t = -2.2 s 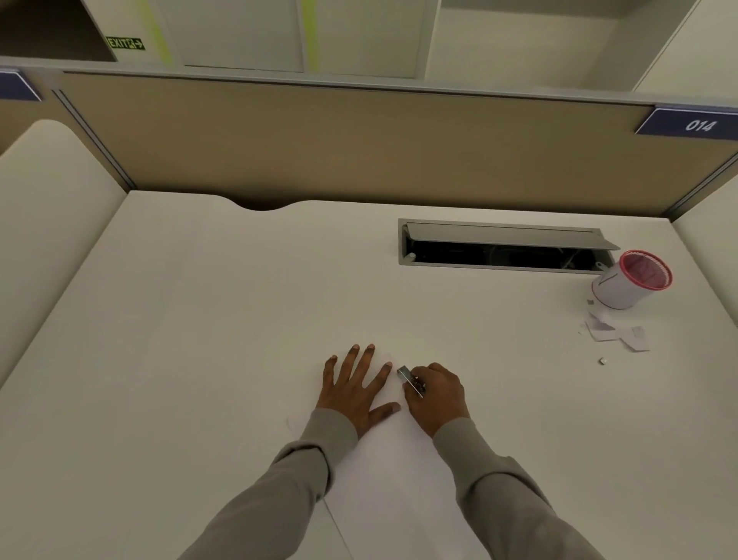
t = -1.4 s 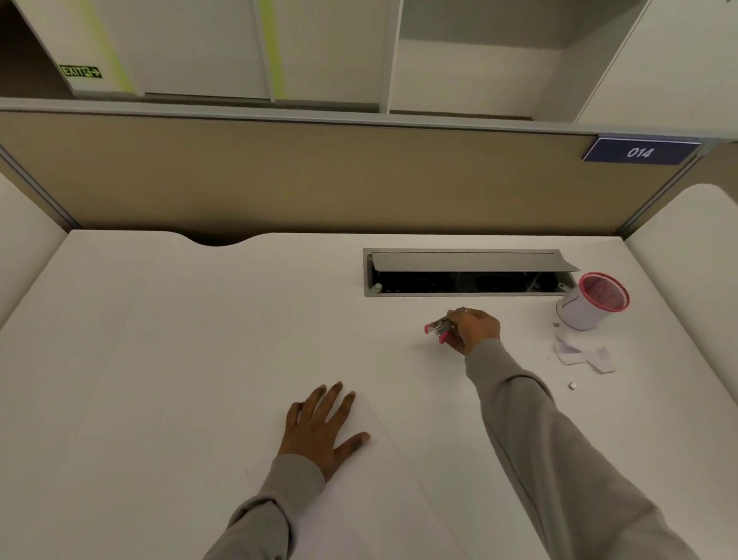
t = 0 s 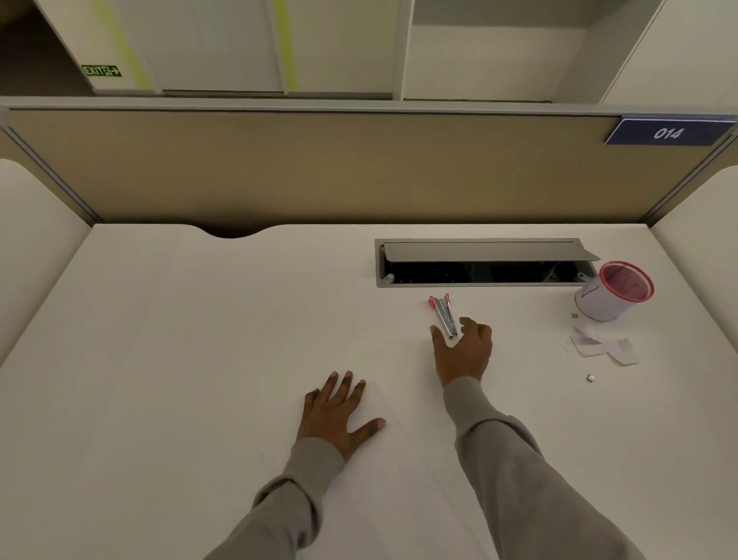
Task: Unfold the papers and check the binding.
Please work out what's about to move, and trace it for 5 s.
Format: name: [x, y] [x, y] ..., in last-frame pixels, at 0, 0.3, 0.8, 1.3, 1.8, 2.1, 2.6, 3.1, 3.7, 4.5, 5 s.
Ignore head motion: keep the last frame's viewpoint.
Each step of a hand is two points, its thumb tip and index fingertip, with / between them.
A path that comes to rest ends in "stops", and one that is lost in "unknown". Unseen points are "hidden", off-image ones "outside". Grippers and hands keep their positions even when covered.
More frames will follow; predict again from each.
stack of printed white papers: [386, 485] [369, 495] [367, 527] [368, 525] [341, 487] [343, 469] [345, 465] [338, 486] [343, 465] [342, 458] [348, 394]
left hand: [380, 418]/[361, 376] [361, 409]/[329, 374] [345, 465]/[312, 416] [351, 458]/[312, 405] [361, 365]/[355, 348] [366, 354]/[358, 341] [374, 368]/[356, 348] [374, 363]/[363, 345] [374, 366]/[363, 347] [369, 365]/[359, 352] [414, 379]/[382, 323]
right hand: [433, 329]/[457, 323] [383, 401]/[401, 384] [364, 422]/[393, 403] [373, 406]/[374, 415] [376, 381]/[368, 381] [383, 374]/[379, 355] [401, 390]/[383, 365] [402, 382]/[390, 359] [400, 369]/[399, 349] [398, 374]/[392, 346] [415, 362]/[414, 327]

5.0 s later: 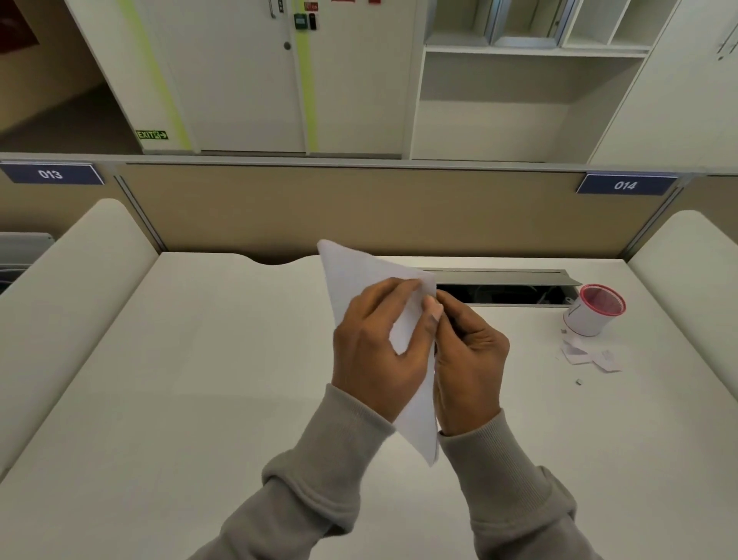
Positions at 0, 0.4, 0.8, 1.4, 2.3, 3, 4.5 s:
stack of printed white papers: [392, 329] [413, 373] [393, 343] [394, 350] [392, 353] [384, 328] [394, 374]
left hand: [435, 310]/[414, 280] [424, 289]/[418, 267] [394, 277]/[402, 263] [384, 268]/[390, 266] [393, 268]/[403, 272] [390, 268]/[395, 270] [404, 277]/[407, 275]
right hand: [434, 309]/[432, 293] [418, 309]/[421, 283] [422, 287]/[430, 251] [418, 270]/[414, 271] [409, 275]/[405, 277] [419, 272]/[418, 270] [411, 291]/[426, 276]

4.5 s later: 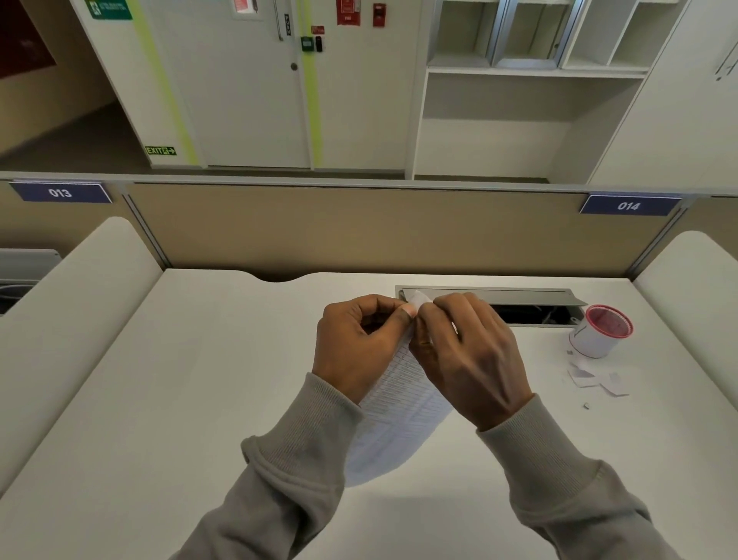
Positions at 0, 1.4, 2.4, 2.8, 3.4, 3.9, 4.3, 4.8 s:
stack of printed white papers: [398, 404] [414, 376] [454, 357] [452, 330] [453, 336] [458, 315] [437, 331] [396, 347]
left hand: [408, 304]/[411, 302] [428, 323]/[428, 297] [427, 300]/[426, 285] [413, 289]/[404, 276] [410, 283]/[390, 274] [411, 280]/[406, 266] [386, 277]/[383, 265] [344, 325]/[347, 301]
right hand: [415, 318]/[430, 303] [437, 313]/[442, 318] [509, 305]/[498, 308] [602, 329]/[600, 330] [601, 383]/[595, 382] [573, 344]/[577, 352] [487, 321]/[482, 297] [443, 334]/[443, 314]

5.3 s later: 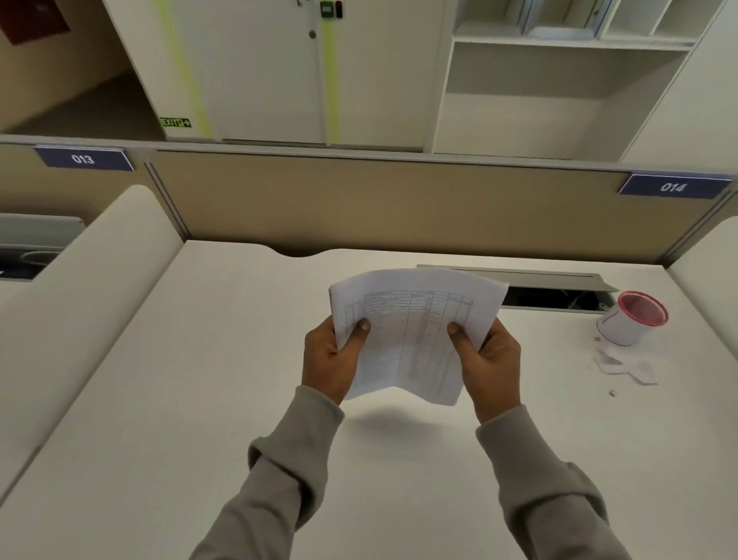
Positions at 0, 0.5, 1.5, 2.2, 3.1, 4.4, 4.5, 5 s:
stack of printed white papers: [409, 335] [407, 352] [431, 342] [411, 349] [413, 343] [433, 272] [425, 281] [415, 294]
left hand: [365, 320]/[370, 315] [365, 344]/[367, 331] [378, 324]/[378, 297] [339, 342]/[339, 329] [352, 365]/[349, 350] [341, 270]/[334, 248] [344, 255]/[335, 228] [325, 226]/[342, 214]
right hand: [453, 325]/[456, 315] [439, 351]/[446, 331] [444, 336]/[442, 317] [461, 363]/[467, 351] [461, 365]/[469, 353] [480, 337]/[480, 316] [471, 347]/[472, 324] [446, 368]/[447, 342]

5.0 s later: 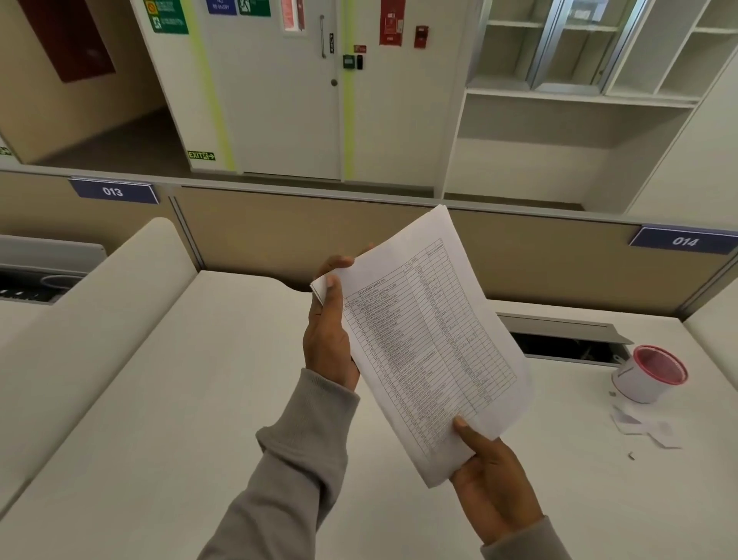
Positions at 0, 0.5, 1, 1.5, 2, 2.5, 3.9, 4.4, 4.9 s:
stack of printed white papers: [424, 344] [426, 362] [422, 370] [428, 368] [420, 389] [416, 389] [427, 367] [406, 366] [407, 373]
left hand: [338, 275]/[355, 263] [353, 275]/[379, 268] [370, 291]/[363, 265] [375, 323]/[383, 315] [366, 357]/[385, 356] [363, 368]/[375, 366] [414, 295]/[423, 300] [435, 307]/[434, 318] [442, 324]/[438, 332]
right hand: [454, 423]/[456, 394] [491, 334]/[531, 290] [475, 339]/[484, 309] [475, 360]/[481, 336] [458, 390]/[461, 369] [448, 392]/[454, 374] [474, 394]/[477, 370] [505, 358]/[511, 362] [476, 370]/[496, 374]

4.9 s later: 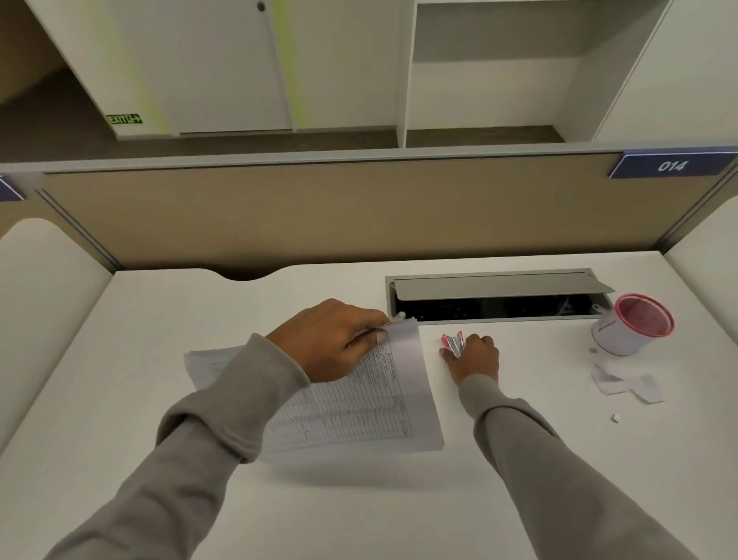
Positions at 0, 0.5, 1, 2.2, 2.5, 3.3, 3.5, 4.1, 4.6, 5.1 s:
small pink and silver stapler: [454, 345] [454, 345] [447, 348] [429, 403] [432, 407] [440, 397] [466, 359] [473, 360] [456, 345] [451, 343]
stack of printed white papers: [346, 398] [338, 399] [334, 413] [303, 491] [304, 517] [322, 510] [319, 502] [384, 427] [349, 345] [349, 340]
left hand: [383, 328]/[383, 336] [378, 332]/[372, 342] [378, 336]/[374, 346] [383, 387]/[381, 373] [391, 399]/[383, 387] [408, 402]/[401, 377] [400, 392]/[400, 362] [392, 333]/[393, 332] [327, 281]/[338, 278] [312, 284]/[321, 279]
right hand: [444, 349]/[467, 348] [449, 337]/[452, 336] [437, 336]/[427, 320] [385, 440]/[399, 397] [389, 449]/[397, 400] [407, 435]/[417, 402] [439, 377]/[436, 356] [458, 349]/[461, 354] [443, 341]/[452, 346] [443, 337]/[451, 349]

